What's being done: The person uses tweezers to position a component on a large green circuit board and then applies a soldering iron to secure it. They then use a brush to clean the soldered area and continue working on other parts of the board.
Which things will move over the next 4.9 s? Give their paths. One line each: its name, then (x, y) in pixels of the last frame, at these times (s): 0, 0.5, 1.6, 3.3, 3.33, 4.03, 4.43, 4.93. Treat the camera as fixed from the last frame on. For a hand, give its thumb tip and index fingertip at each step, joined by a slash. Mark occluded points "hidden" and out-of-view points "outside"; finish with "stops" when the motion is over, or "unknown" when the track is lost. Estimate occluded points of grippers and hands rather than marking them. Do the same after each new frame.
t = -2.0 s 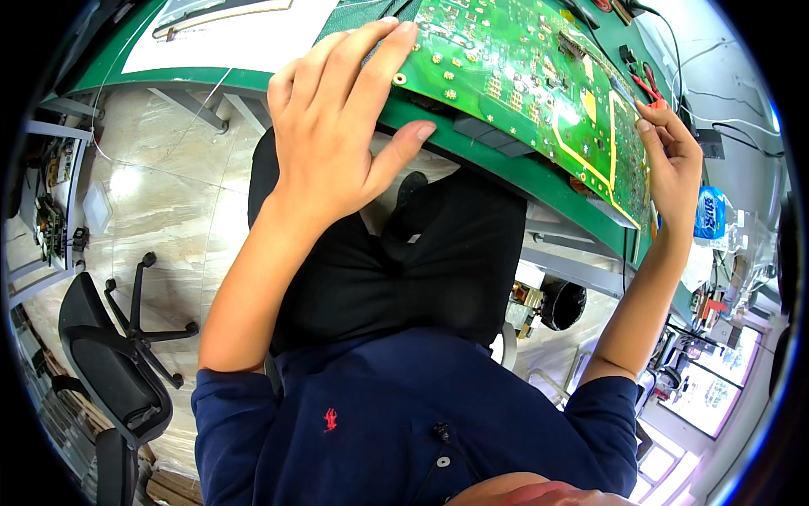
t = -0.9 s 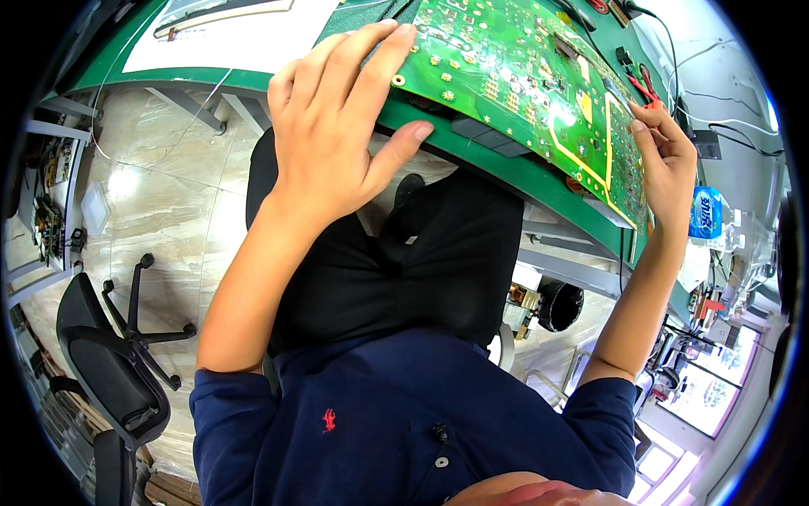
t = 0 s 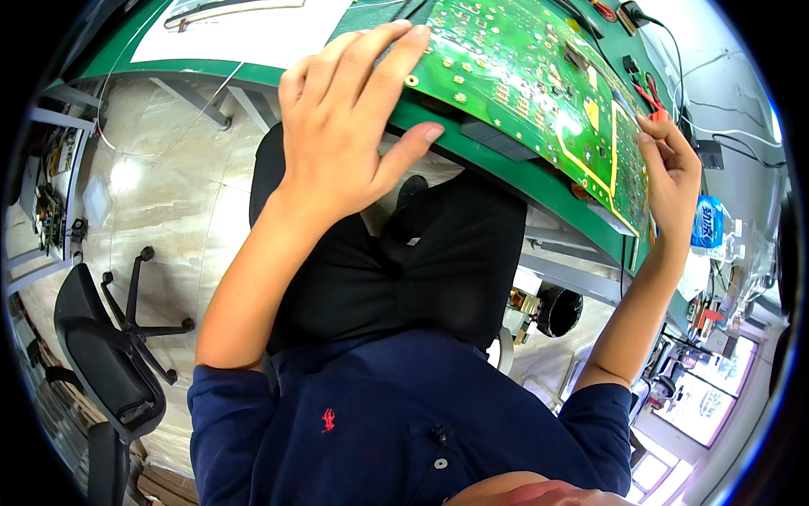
blue-handled toothbrush: (618, 97) (663, 124) (664, 154) (675, 170) (676, 170) (633, 156) (627, 172) (628, 174)
left hand: (434, 120)/(421, 33) (430, 128)/(399, 28) (572, 146)/(584, 126) (587, 144)/(583, 138) (588, 144)/(584, 138) (573, 169)/(588, 164) (581, 181)/(586, 153) (583, 179)/(587, 153)
right hand: (642, 131)/(637, 121) (674, 165)/(673, 146) (672, 188)/(673, 169) (676, 180)/(678, 170) (677, 182)/(679, 171) (659, 198)/(659, 181) (659, 204)/(657, 195) (657, 203)/(658, 191)

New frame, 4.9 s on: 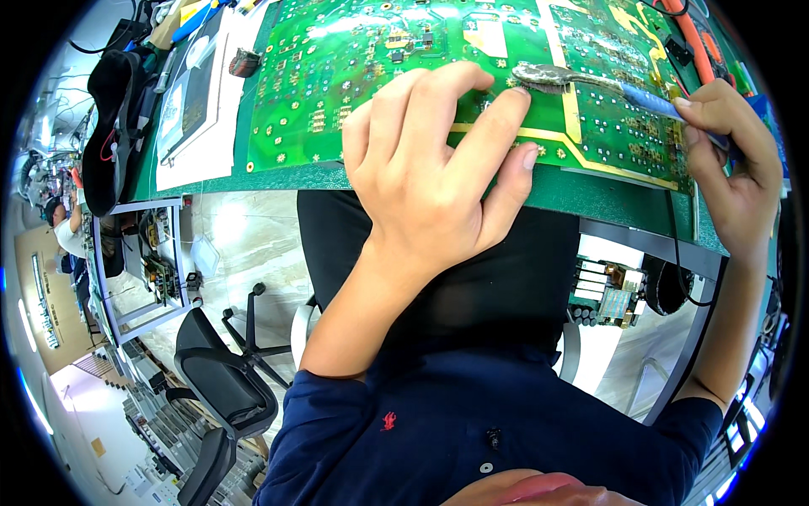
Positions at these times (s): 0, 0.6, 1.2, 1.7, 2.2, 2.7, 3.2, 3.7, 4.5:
blue-handled toothbrush: (629, 92) (640, 72) (647, 47) (639, 46) (630, 78) (638, 68) (633, 77) (626, 87) (648, 93)
left hand: (523, 138)/(514, 97) (521, 138)/(513, 96) (489, 87)/(475, 71) (510, 63)/(500, 53) (494, 59)/(491, 47) (531, 79)/(507, 56) (513, 78)/(500, 40) (514, 85)/(506, 45) (528, 95)/(531, 67)
right hand: (696, 124)/(683, 103) (702, 115)/(694, 91) (714, 107)/(702, 84) (707, 104)/(695, 79) (702, 117)/(694, 97) (708, 114)/(699, 91) (701, 115)/(689, 93) (695, 119)/(687, 104) (709, 124)/(697, 101)

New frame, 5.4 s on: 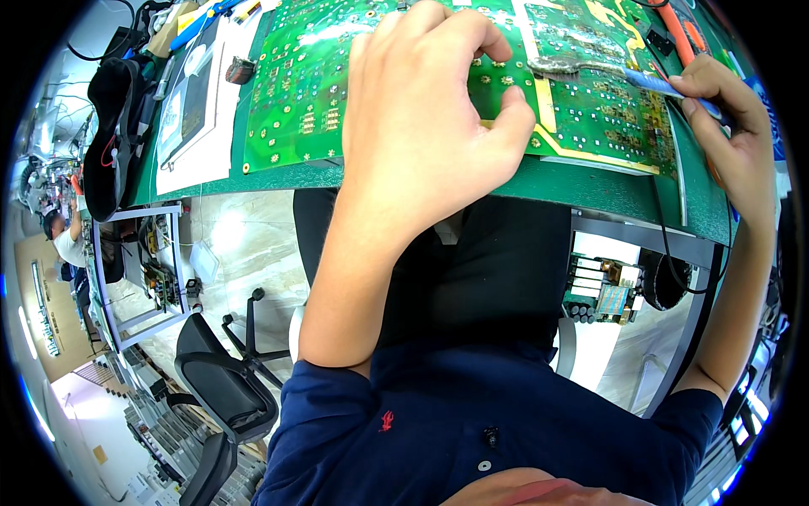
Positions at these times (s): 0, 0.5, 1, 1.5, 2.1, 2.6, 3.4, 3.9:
left hand: (503, 98)/(515, 70) (505, 104)/(521, 76) (506, 110)/(532, 75) stops

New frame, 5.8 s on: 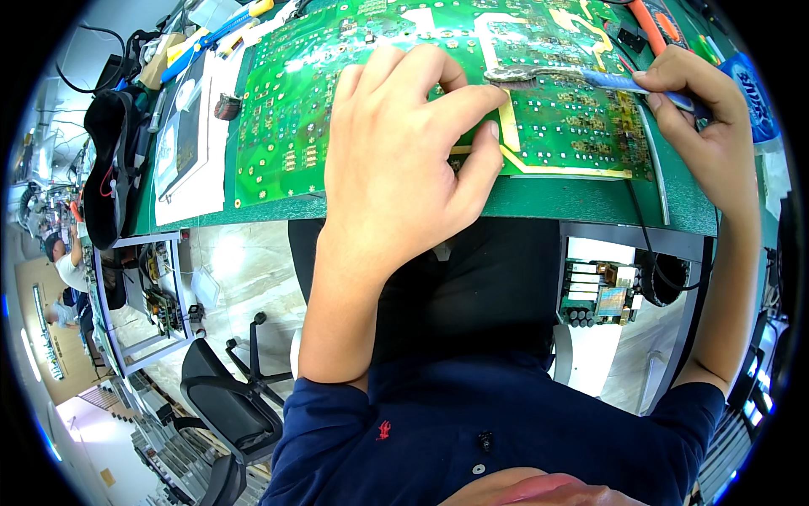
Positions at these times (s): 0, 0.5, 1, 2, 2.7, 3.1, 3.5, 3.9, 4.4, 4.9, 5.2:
blue-handled toothbrush: (593, 78) (593, 77) (588, 78) (593, 79) (604, 78) (608, 66) (608, 77) (608, 58) (594, 61) (589, 76) (600, 76)

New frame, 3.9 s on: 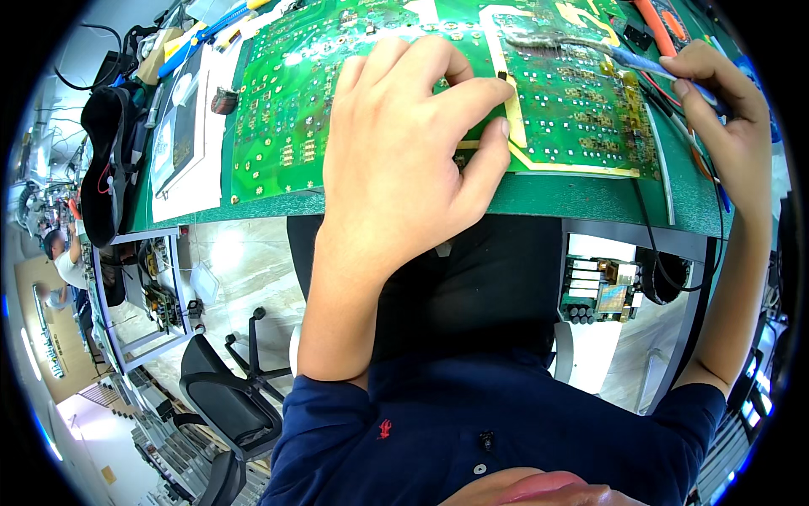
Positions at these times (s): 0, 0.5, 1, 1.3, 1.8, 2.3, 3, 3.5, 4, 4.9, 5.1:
blue-handled toothbrush: (617, 54) (603, 57) (597, 72) (609, 73) (616, 59) (621, 55) (616, 64) (610, 78) (604, 75) (591, 80) (595, 71)
left hand: (484, 124)/(496, 92) (482, 121)/(495, 90) (472, 103)/(469, 50) (494, 112)/(500, 47) (485, 111)/(489, 60) (486, 108)/(482, 64) (487, 109)/(480, 66) (494, 106)/(490, 64) (484, 105)/(475, 63) (497, 108)/(477, 68) (495, 110)/(476, 72)
right hand: (689, 91)/(676, 71) (678, 91)/(664, 69) (677, 99)/(663, 77) (682, 98)/(670, 77) (690, 92)/(677, 69) (692, 89)/(681, 68) (690, 94)/(677, 74) (684, 101)/(670, 79) (681, 96)/(668, 74) (658, 106)/(647, 90) (663, 98)/(652, 81)

